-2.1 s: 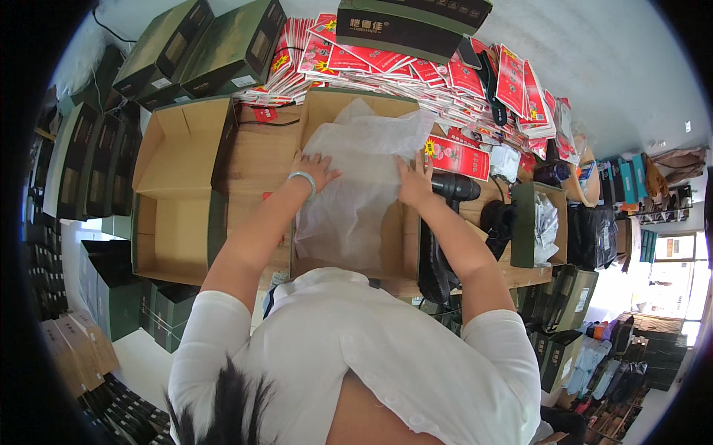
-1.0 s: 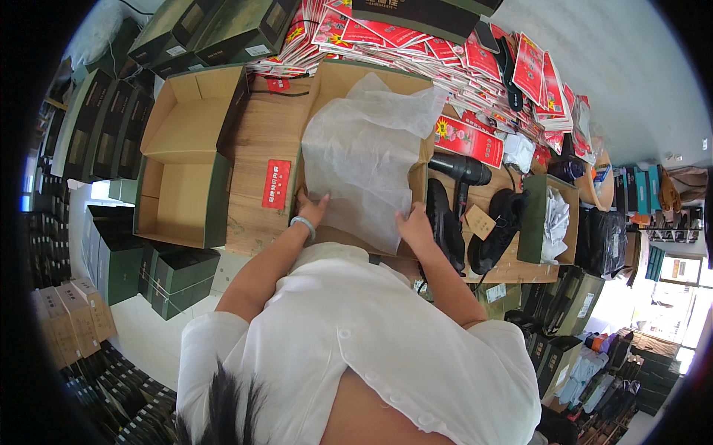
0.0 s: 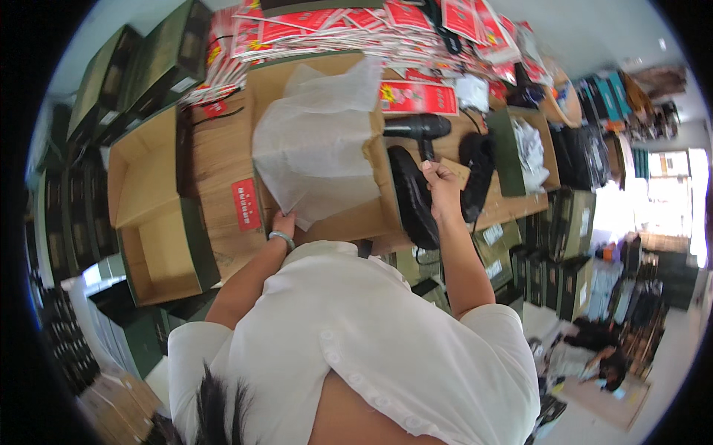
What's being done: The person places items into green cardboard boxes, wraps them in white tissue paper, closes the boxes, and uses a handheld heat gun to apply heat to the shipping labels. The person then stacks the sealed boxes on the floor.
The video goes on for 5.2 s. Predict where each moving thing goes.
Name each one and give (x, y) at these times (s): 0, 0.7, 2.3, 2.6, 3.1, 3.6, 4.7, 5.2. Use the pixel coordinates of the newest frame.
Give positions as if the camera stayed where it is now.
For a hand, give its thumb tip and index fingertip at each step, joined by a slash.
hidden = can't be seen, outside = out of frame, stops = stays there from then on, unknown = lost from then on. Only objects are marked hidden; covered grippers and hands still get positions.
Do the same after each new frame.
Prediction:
white tissue paper sheet: (315, 145) (315, 148) (307, 170) (309, 164) (307, 155) (303, 151) (304, 151) (308, 159)
left hand: (295, 210)/(292, 210) (293, 221)/(294, 215) (276, 218)/(274, 218) (280, 222)/(278, 224) (293, 222)/(290, 201) (299, 253)/(297, 205) (291, 227)/(285, 182) (274, 218)/(288, 195)
right hand: (424, 163)/(421, 166) (402, 337)/(402, 343) (353, 163)/(361, 153) (355, 166)/(356, 157) (344, 229)/(328, 188) (342, 240)/(326, 199) (351, 218)/(340, 180) (361, 211)/(344, 181)

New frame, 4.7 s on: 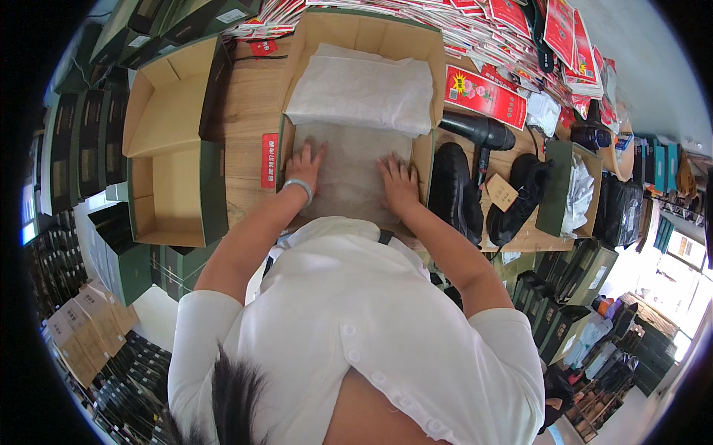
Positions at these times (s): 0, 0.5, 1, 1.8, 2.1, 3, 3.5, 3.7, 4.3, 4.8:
white tissue paper sheet: (356, 128) (358, 136) (366, 152) stops
black shoe: (456, 194) (456, 194) (454, 198) (339, 206) (340, 218) (360, 215) (359, 219) (358, 219) (332, 295) (332, 295)
black shoe with brown tag: (518, 199) (518, 199) (518, 199) (518, 199) (518, 199) (517, 200) (516, 187) (528, 196) (363, 218) (339, 173)
left hand: (315, 193)/(322, 144) (300, 178)/(321, 158) (312, 205)/(313, 189) (289, 209)/(268, 195) (309, 211)/(310, 195) (305, 202)/(309, 199) (305, 200)/(309, 198) (306, 198)/(310, 196) (342, 161)/(376, 151) (293, 145)/(313, 143)
right hand: (382, 201)/(381, 158) (394, 196)/(386, 160) (441, 210)/(482, 193) (366, 214)/(361, 168) (364, 221)/(349, 186) (504, 213)/(504, 215) (507, 198)/(502, 192) (518, 212)/(514, 202) (429, 219)/(444, 178) (404, 178)/(416, 135)

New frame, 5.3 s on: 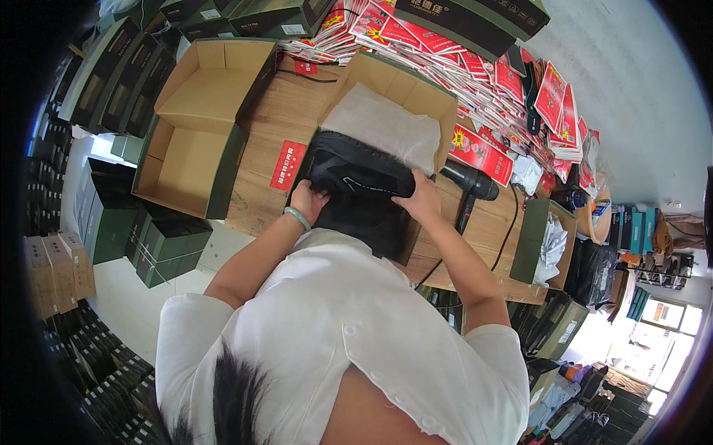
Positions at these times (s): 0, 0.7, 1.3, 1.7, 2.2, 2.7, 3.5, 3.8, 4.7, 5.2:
white tissue paper sheet: (384, 126) (384, 126) (384, 126) (384, 126) (384, 126) (383, 125) (362, 198) (362, 202) (357, 195) (357, 196)
black shoe with brown tag: (359, 174) (358, 172) (414, 188) (414, 188) (414, 188) (414, 188) hidden hidden hidden hidden
small red card: (287, 166) (287, 166) (285, 151) (384, 177) (374, 188) stops
left hand: (311, 177)/(321, 176) (282, 162)/(279, 153) (280, 161)/(272, 155) (361, 170)/(368, 164) (349, 181)/(362, 154) (314, 197)/(320, 177) (312, 166)/(300, 155) (286, 207)/(285, 177) (329, 242)/(322, 234) (281, 215)/(277, 215)
right hand: (395, 200)/(411, 173) (389, 204)/(408, 171) (419, 220)/(441, 206) (423, 208)/(442, 196) (429, 193)/(443, 181) (414, 122)/(426, 126) (399, 256)/(385, 246) (403, 252)/(395, 245) (363, 257)/(375, 254) (434, 145)/(437, 145)

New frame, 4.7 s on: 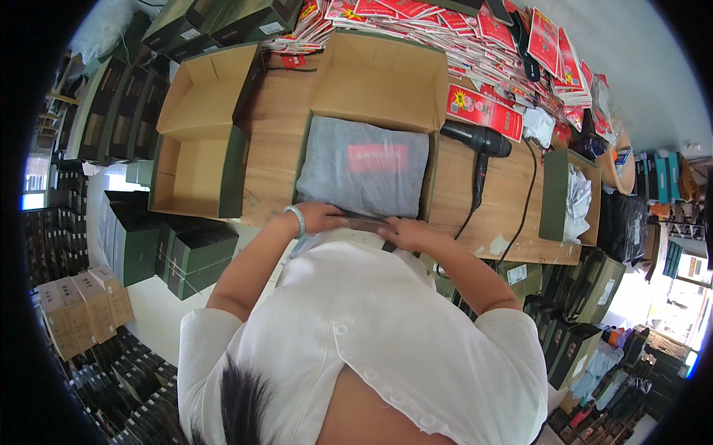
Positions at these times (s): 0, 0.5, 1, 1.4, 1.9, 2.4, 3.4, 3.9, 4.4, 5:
green cardboard shoe box: (370, 133) (373, 131) (377, 126) (360, 175) (367, 168) (354, 162) stops
left hand: (342, 222)/(336, 216) (292, 203)/(288, 203) (282, 220)/(278, 217) (248, 214)/(245, 204) (290, 201)/(288, 184) (294, 308)/(300, 314) (256, 294)/(259, 287) (260, 291)/(262, 285) (275, 296)/(274, 297) (270, 302)/(268, 298)
right hand: (379, 232)/(393, 228) (435, 110)/(439, 110) (437, 126)/(442, 114) (433, 182)/(431, 162) (371, 224)/(369, 191) (293, 331)/(326, 371) (276, 315)/(270, 362) (273, 331)/(282, 358) (276, 315)/(269, 353) (265, 314)/(273, 368)

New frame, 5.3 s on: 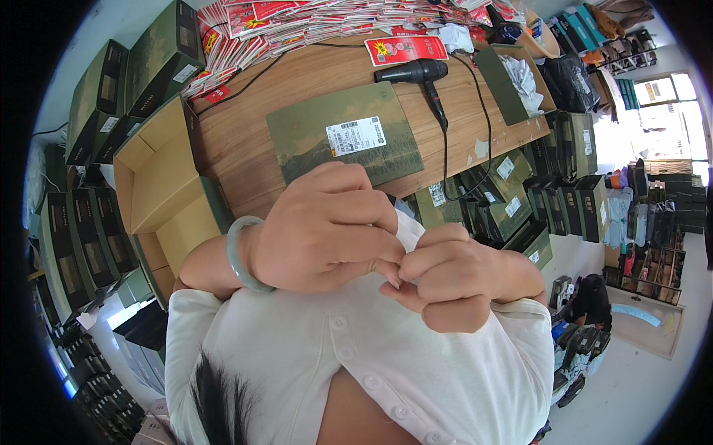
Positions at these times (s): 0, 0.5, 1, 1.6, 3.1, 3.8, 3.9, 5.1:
left hand: (386, 264)/(391, 256) (387, 268)/(388, 258) (383, 264)/(387, 255) (388, 280)/(391, 262) (386, 271)/(384, 251) (375, 257)/(374, 240) (374, 257)/(373, 240) (362, 230)/(370, 223)
right hand: (391, 283)/(419, 306) (390, 285)/(455, 297) (394, 292)/(427, 298) (410, 271)/(426, 279) (414, 270)/(433, 270) (411, 257)/(435, 251) (411, 257)/(434, 251) (416, 244)/(418, 237)

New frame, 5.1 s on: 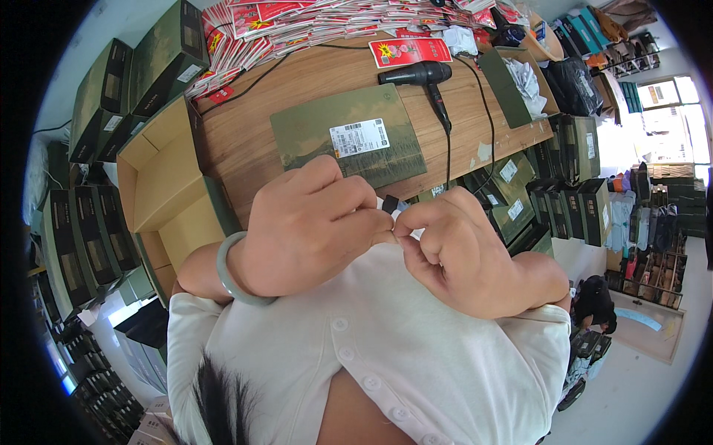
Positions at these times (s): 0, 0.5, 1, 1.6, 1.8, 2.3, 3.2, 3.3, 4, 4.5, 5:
green cardboard shoe box: (348, 135) (348, 135) (348, 135) (348, 135) (348, 135) (348, 135) (346, 145) (344, 146) (315, 151) (253, 134) (274, 135)
left hand: (365, 232)/(374, 226) (371, 241)/(376, 227) (368, 243)/(374, 229) (368, 239)/(373, 233) (364, 231)/(370, 227) (360, 226)/(367, 219) (292, 195)/(287, 196) (289, 196)/(281, 196) (250, 195)/(251, 202) (271, 167)/(214, 149) (296, 205)/(242, 146)
right hand: (418, 247)/(421, 240) (418, 244)/(457, 241) (412, 245)/(439, 241) (407, 248)/(439, 260) (403, 245)/(425, 259) (410, 222)/(424, 233) (415, 136)/(416, 134) (411, 133)/(410, 136) (377, 142)/(382, 127) (336, 149)/(332, 118) (422, 116)/(437, 104)

